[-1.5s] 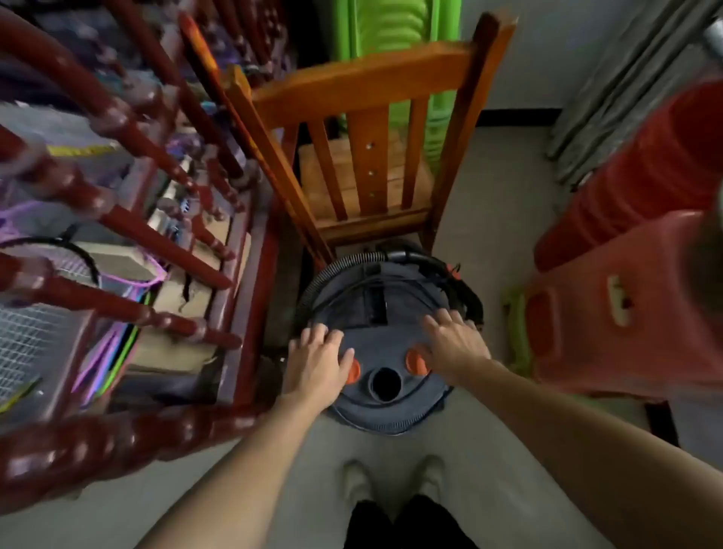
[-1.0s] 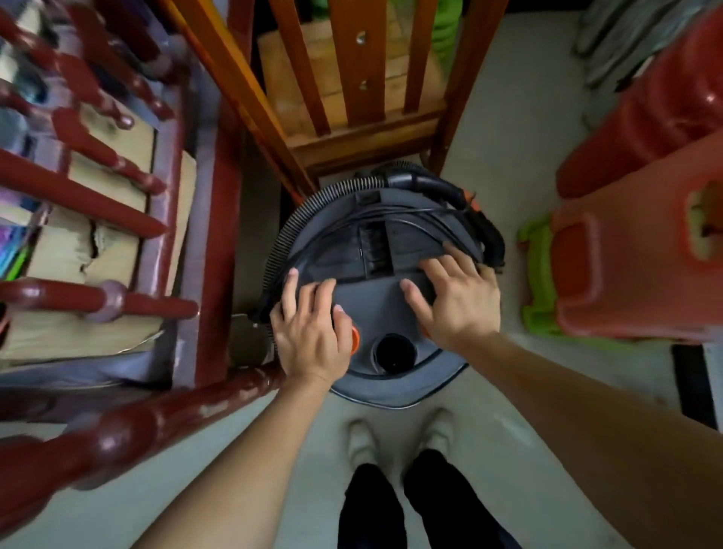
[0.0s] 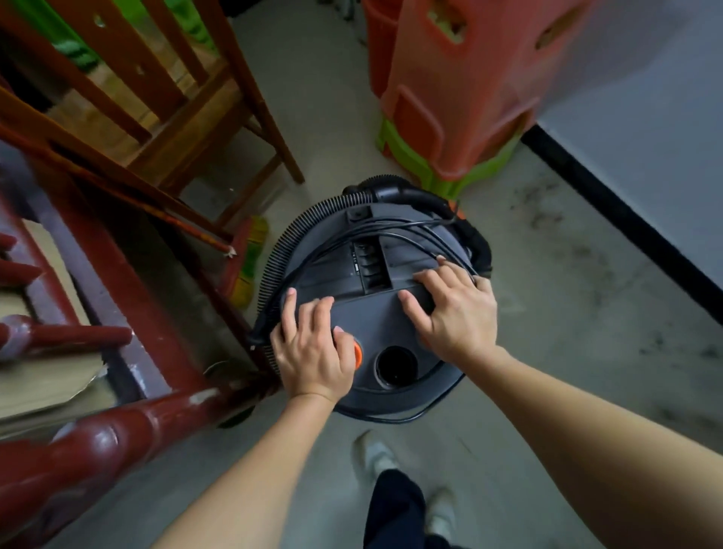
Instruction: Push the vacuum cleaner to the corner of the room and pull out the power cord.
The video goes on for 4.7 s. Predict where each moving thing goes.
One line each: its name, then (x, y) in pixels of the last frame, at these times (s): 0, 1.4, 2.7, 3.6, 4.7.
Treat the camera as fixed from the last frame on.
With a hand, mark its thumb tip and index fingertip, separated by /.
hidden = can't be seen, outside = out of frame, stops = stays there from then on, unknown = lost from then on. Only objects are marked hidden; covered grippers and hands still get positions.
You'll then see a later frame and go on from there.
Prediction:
grey canister vacuum cleaner: (378, 303) outside outside stops
black power cord with plug: (373, 229) outside outside hidden hidden
black ribbed vacuum hose with nozzle: (333, 205) (402, 382) (383, 423) stops
left hand: (339, 331)/(328, 304) outside outside unknown
right hand: (406, 291)/(421, 283) outside outside unknown

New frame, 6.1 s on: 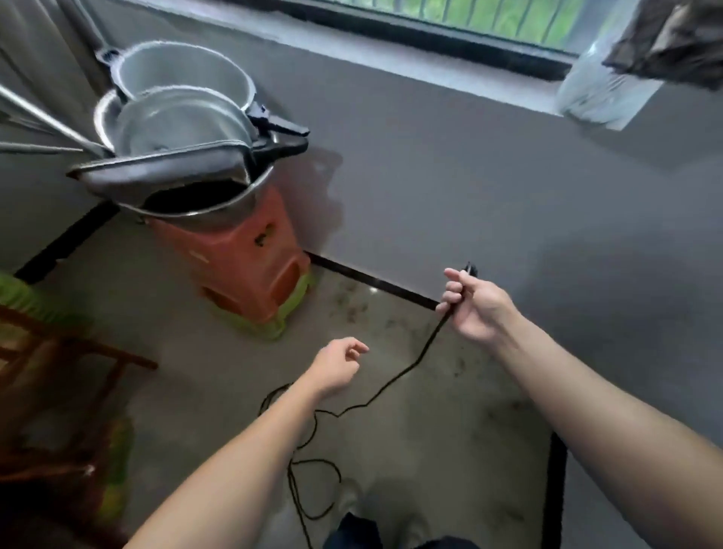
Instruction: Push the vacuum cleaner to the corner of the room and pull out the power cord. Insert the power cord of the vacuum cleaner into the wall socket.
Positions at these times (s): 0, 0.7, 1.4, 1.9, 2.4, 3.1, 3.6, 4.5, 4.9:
black power cord with plug: (356, 405) (455, 397) (483, 476) (485, 467) (479, 484) (328, 418) stops
left hand: (350, 365)/(368, 355) (514, 344)/(495, 349) (529, 420)/(522, 420) (528, 427)/(526, 426) (518, 439)/(517, 439) (480, 454)/(473, 450) (326, 548)/(324, 546) outside outside
right hand: (458, 275)/(447, 275) (614, 420)/(611, 408) (621, 479)/(612, 476) (627, 482)/(623, 480) (620, 479)/(615, 484) (537, 478)/(535, 480) (397, 497)/(396, 492) outside outside

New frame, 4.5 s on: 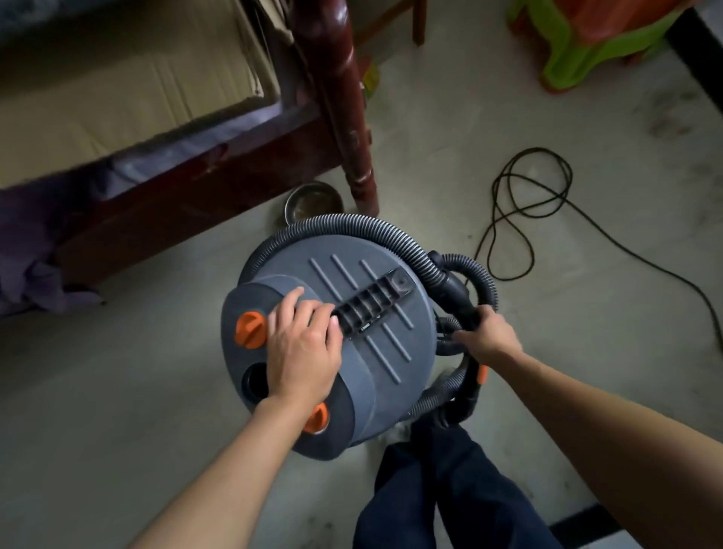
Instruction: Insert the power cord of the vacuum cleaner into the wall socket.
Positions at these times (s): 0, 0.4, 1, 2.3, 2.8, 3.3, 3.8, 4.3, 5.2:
grey canister vacuum cleaner: (345, 340) (321, 341) (275, 358) (327, 341) (327, 341) (327, 341) (319, 345) (319, 344) (312, 347)
black ribbed vacuum hose with nozzle: (395, 240) (335, 223) (14, 380) (526, 398) (590, 422) (477, 467) (390, 490) (394, 495) (626, 386)
left hand: (331, 317)/(329, 314) (298, 290)/(271, 242) (181, 417)/(188, 398) (511, 337)/(476, 290) (430, 322)/(430, 308) (259, 325)/(235, 327) (253, 331)/(252, 320) (319, 430)/(306, 400) (351, 402)/(343, 375)
right hand: (455, 335)/(470, 318) (430, 261)/(431, 236) (325, 334)/(346, 310) (553, 255)/(524, 278) (495, 297)/(508, 308) (408, 316)/(437, 336) (401, 313)/(422, 336) (400, 315)/(421, 334) (552, 352)/(589, 365)

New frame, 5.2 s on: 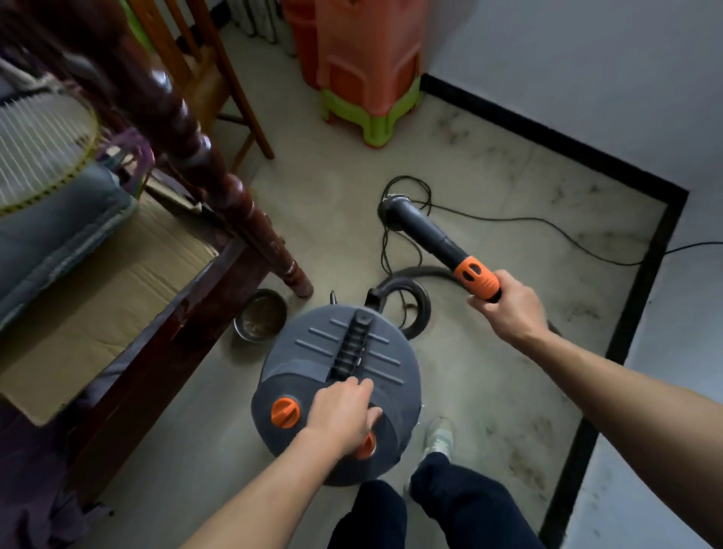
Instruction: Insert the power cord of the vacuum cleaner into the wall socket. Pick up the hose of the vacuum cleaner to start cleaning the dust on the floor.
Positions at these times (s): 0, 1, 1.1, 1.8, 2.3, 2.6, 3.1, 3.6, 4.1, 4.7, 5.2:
grey canister vacuum cleaner: (337, 385) (405, 247) (405, 247) hidden hidden hidden hidden hidden hidden hidden hidden
black ribbed vacuum hose with nozzle: (480, 283) (532, 101) (517, 106) (489, 100) (483, 132) (460, 157) (425, 156) (429, 157) (431, 153) (437, 166) (443, 164)
left hand: (382, 402)/(366, 391) (505, 171)/(481, 165) (496, 156)/(469, 140) (465, 110)/(462, 102) (465, 143)/(462, 137) (443, 166)/(441, 161) (410, 167)/(409, 161) (418, 171)/(416, 162) (415, 167)/(414, 158) (408, 180)/(409, 172) (396, 176)/(397, 170)
right hand: (467, 297)/(487, 292) (656, 85)/(637, 104) (631, 83)/(617, 102) (544, 62)/(539, 70) (504, 104)/(506, 103) (483, 128)/(485, 128) (453, 132)/(453, 133) (445, 117)/(449, 118) (446, 117)/(448, 115) (444, 129)/(446, 126) (459, 123)/(461, 120)

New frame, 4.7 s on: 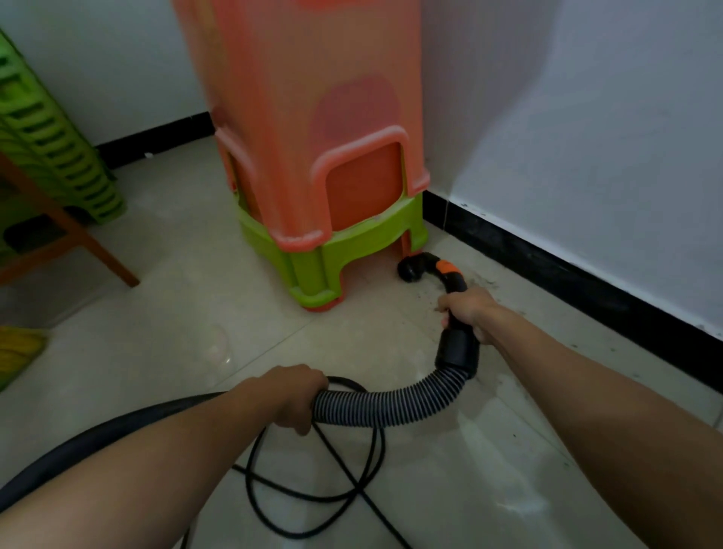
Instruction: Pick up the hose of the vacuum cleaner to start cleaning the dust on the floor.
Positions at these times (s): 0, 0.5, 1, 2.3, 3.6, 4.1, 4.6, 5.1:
black ribbed vacuum hose with nozzle: (401, 405) (421, 403) (497, 443) (444, 467) (465, 472) (475, 485) (469, 499) outside
left hand: (304, 428)/(321, 400) (278, 406)/(293, 387) (356, 393)/(368, 380) (307, 411)/(321, 398) (317, 407)/(334, 388) (321, 406)/(338, 388) (306, 414)/(328, 395) (353, 440)/(374, 419)
right hand: (439, 311)/(450, 305) (483, 305)/(491, 298) (576, 349)/(583, 345) (482, 334)/(496, 329) (515, 338)/(534, 332) (526, 361)/(538, 354) (499, 359)/(510, 346) (551, 402)/(554, 390)

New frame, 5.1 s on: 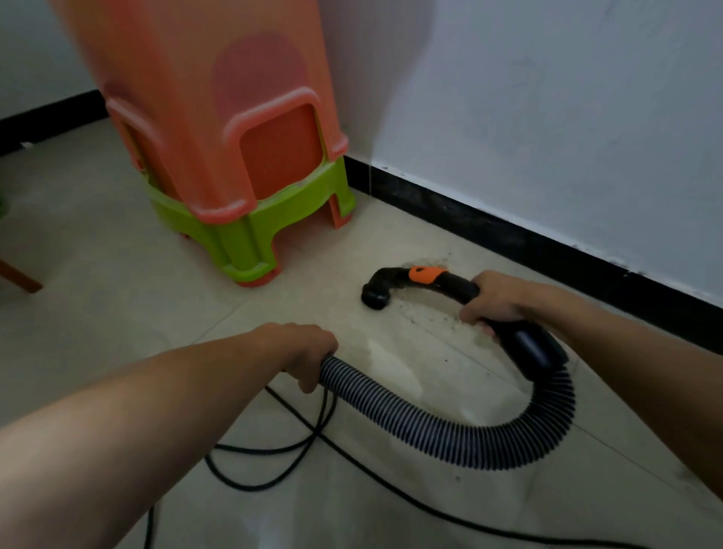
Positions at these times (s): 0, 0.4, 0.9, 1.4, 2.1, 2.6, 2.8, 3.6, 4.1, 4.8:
black ribbed vacuum hose with nozzle: (463, 445) (443, 444) (435, 412) (475, 422) (452, 447) (447, 472) (461, 443) (457, 466) (496, 430) (481, 429)
left hand: (304, 388)/(322, 366) (273, 384)/(292, 365) (268, 371)/(281, 352) (300, 362)/(313, 345) (284, 372)/(301, 354) (284, 375)/(305, 357) (297, 370)/(313, 354) (284, 368)/(300, 355) (329, 358)/(342, 342) (325, 354)/(338, 341)
right hand: (468, 319)/(470, 311) (457, 316)/(460, 308) (482, 290)/(496, 282) (526, 313)/(530, 312) (479, 320)/(488, 308) (458, 339)/(457, 325) (492, 313)/(506, 301) (473, 334)/(476, 320) (560, 317)/(583, 312) (554, 323)/(575, 321)

